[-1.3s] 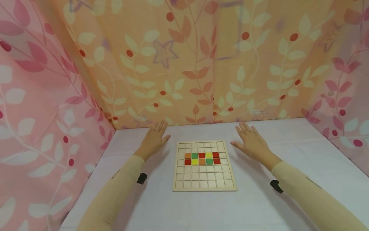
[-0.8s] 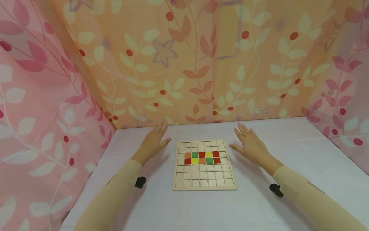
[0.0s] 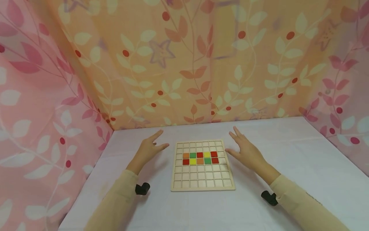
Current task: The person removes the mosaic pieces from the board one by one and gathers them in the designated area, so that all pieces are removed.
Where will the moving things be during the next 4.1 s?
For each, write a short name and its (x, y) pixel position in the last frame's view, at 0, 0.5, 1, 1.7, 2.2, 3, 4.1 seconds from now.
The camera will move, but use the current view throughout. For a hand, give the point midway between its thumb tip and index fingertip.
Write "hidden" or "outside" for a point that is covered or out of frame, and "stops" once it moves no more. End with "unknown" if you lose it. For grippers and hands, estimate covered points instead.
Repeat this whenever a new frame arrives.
left hand: (165, 137) (167, 140) (169, 142) (170, 147) (172, 151) (174, 158) (174, 159)
right hand: (228, 142) (229, 143) (225, 145) (223, 149) (221, 150) (218, 151) (215, 153)

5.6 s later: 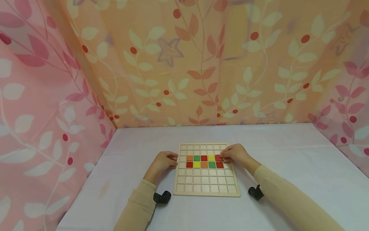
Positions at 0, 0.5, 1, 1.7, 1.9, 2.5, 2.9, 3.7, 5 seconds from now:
red square mosaic tile: (219, 158) (218, 157) (228, 154) (241, 153) stops
right hand: (220, 156) (220, 155) (230, 152) (243, 152) (244, 153) (244, 153) (244, 153) (236, 151) (213, 157)

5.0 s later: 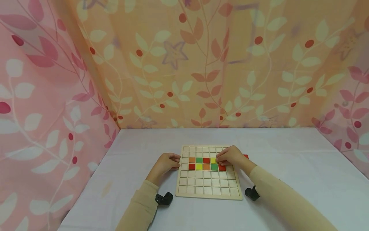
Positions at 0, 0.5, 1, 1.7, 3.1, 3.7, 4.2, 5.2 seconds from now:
yellow square mosaic tile: (213, 161) (213, 161) (214, 160) (213, 160) (238, 156) (250, 155) (255, 155) (255, 157)
right hand: (215, 159) (215, 160) (215, 159) (214, 158) (240, 154) (252, 154) (256, 154) (257, 155)

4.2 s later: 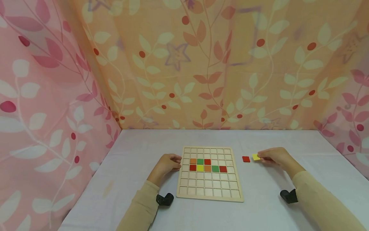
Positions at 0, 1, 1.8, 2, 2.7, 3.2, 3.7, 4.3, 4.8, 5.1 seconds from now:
right hand: (257, 156) (258, 157) (259, 157) (257, 155) (237, 152) (224, 153) (215, 155) (209, 157) (208, 159) (208, 160)

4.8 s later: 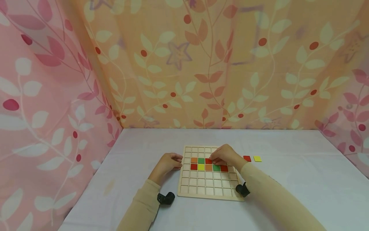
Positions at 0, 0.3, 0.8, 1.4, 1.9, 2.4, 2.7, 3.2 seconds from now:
red square mosaic tile: (209, 161) (208, 161) (209, 161) (209, 161) (209, 160) (217, 158) (222, 157) (230, 156)
right hand: (209, 158) (209, 159) (209, 160) (209, 159) (209, 157) (217, 156) (223, 155) (231, 154)

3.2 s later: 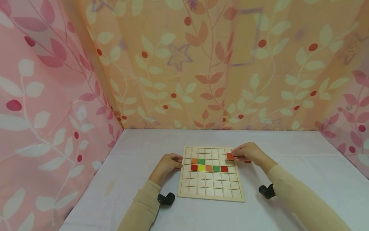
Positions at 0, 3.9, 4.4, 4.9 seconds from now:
red square mosaic tile: (231, 157) hidden hidden (268, 159)

